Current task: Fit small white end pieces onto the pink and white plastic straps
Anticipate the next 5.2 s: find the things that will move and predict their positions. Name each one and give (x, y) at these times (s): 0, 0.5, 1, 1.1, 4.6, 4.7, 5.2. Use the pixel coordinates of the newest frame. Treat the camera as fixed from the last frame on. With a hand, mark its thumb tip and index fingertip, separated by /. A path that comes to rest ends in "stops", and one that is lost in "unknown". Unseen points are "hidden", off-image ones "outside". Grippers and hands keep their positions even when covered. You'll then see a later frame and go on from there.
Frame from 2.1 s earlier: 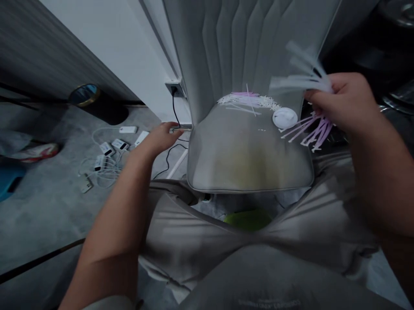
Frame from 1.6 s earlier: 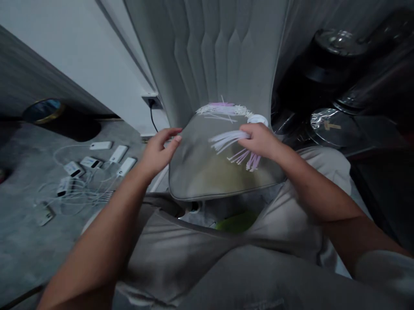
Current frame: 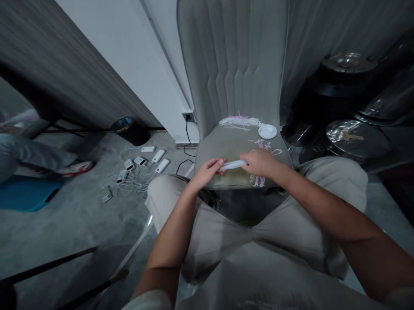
bundle of pink and white plastic straps: (245, 164) (242, 163) (243, 170) (244, 168) hidden hidden (277, 150)
left hand: (223, 160)/(226, 161) (233, 167)/(235, 172) (236, 175)/(233, 183) (235, 174)/(231, 182) (280, 204)/(291, 196) (277, 200)/(286, 199) (258, 211)/(263, 206)
right hand: (243, 163)/(243, 162) (232, 167)/(234, 167) (234, 175)/(238, 173) (235, 173)/(238, 171) unknown

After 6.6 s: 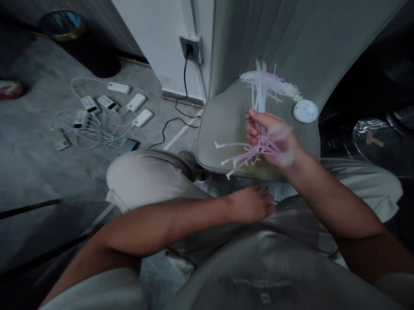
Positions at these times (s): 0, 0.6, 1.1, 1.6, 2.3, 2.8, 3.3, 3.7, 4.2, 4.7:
bundle of pink and white plastic straps: (260, 129) (265, 151) (257, 154) (243, 151) (225, 152) (216, 149) (213, 143) (215, 147) (213, 147) (217, 143)
left hand: (267, 213)/(265, 211) (253, 201)/(238, 198) (256, 185)/(249, 154) (249, 170)/(247, 151) (230, 151)/(230, 154) (219, 142)/(218, 150) (214, 138)/(210, 132) (215, 143)/(207, 131) (214, 144)/(207, 132) (233, 145)/(233, 136)
right hand: (249, 112)/(249, 121) (268, 133)/(267, 137) (264, 136)/(260, 147) unknown

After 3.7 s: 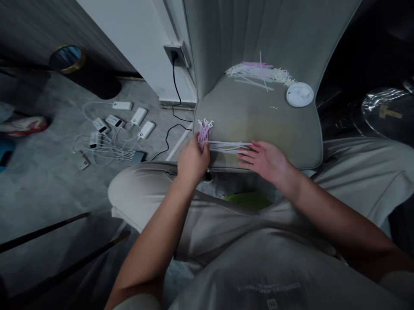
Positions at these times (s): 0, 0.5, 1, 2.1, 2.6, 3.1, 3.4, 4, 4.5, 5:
left hand: (208, 143)/(199, 132) (206, 144)/(198, 133) (222, 142)/(222, 133) (202, 86)/(200, 82) (210, 87)/(208, 81) (230, 72)/(227, 73) (232, 72)/(226, 74) (230, 75)/(224, 76) (233, 69)/(225, 68) (232, 72)/(223, 74)
right hand: (252, 143)/(248, 144) (271, 141)/(267, 144) (334, 103)/(299, 129) unknown

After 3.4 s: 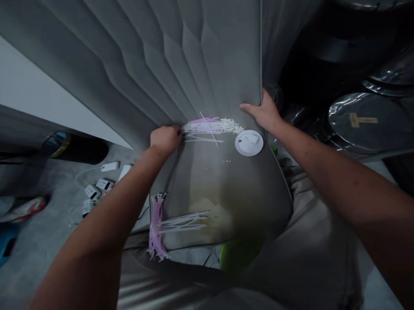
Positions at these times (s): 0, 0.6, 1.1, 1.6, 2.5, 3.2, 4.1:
small white end piece: hidden hidden hidden hidden hidden (177, 139) (197, 205)
left hand: (182, 134)/(179, 134) (181, 136)/(178, 136) (181, 132)/(175, 131) (182, 133)/(177, 135) (185, 137)/(178, 138) (174, 145)/(178, 142) (197, 208)/(197, 211)
right hand: (243, 107)/(248, 91) (242, 107)/(249, 91) (241, 107)/(248, 92) (242, 107)/(247, 91) (240, 107)/(246, 90) (242, 102)/(259, 74) (203, 206)/(201, 207)

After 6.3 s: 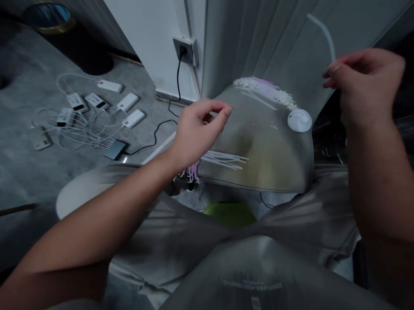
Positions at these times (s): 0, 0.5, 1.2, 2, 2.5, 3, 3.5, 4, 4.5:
single white plastic strap: (330, 45) (355, 96) (302, 154) (288, 167) (289, 168) (285, 167) (287, 162) (284, 159) (304, 146)
small white end piece: (230, 109) (251, 131) (273, 147) (276, 162) (275, 163) (271, 159) (267, 155) (260, 150) (248, 125)
left hand: (231, 110)/(231, 114) (251, 128)/(248, 129) (276, 150)/(270, 145) (276, 164)/(276, 160) (274, 164)/(275, 160) (272, 163)/(270, 159) (266, 159)/(268, 155) (263, 151)/(258, 148) (250, 127)/(248, 126)
right hand: (328, 71)/(330, 67) (401, 88)/(377, 90) (303, 144)/(302, 135) (279, 168)/(277, 162) (277, 167)/(277, 165) (274, 166)/(270, 161) (278, 158)/(273, 158) (277, 152)/(271, 152) (305, 135)/(299, 135)

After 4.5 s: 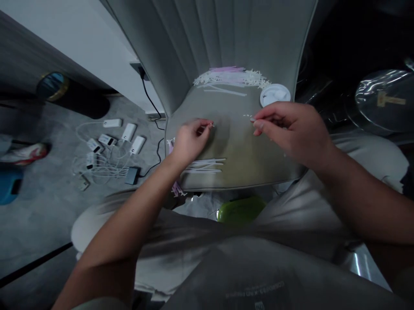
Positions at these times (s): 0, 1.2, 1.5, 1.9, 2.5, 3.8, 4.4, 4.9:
single white plastic strap: (270, 131) (299, 110) (292, 114) (261, 143) (247, 155) (247, 159) stops
small white end piece: (212, 124) (226, 116) (226, 113) (232, 140) (226, 153) (228, 157) stops
left hand: (213, 126)/(214, 124) (225, 117)/(225, 119) (227, 113)/(226, 114) (230, 142)/(231, 140) (224, 154)/(226, 150) (225, 156)/(228, 155) (227, 157)/(228, 156) (228, 160)/(229, 158)
right hand: (255, 123)/(251, 124) (284, 101)/(279, 104) (277, 106)/(272, 110) (247, 142)/(243, 143) (232, 156)/(231, 157) (232, 161)/(231, 161) stops

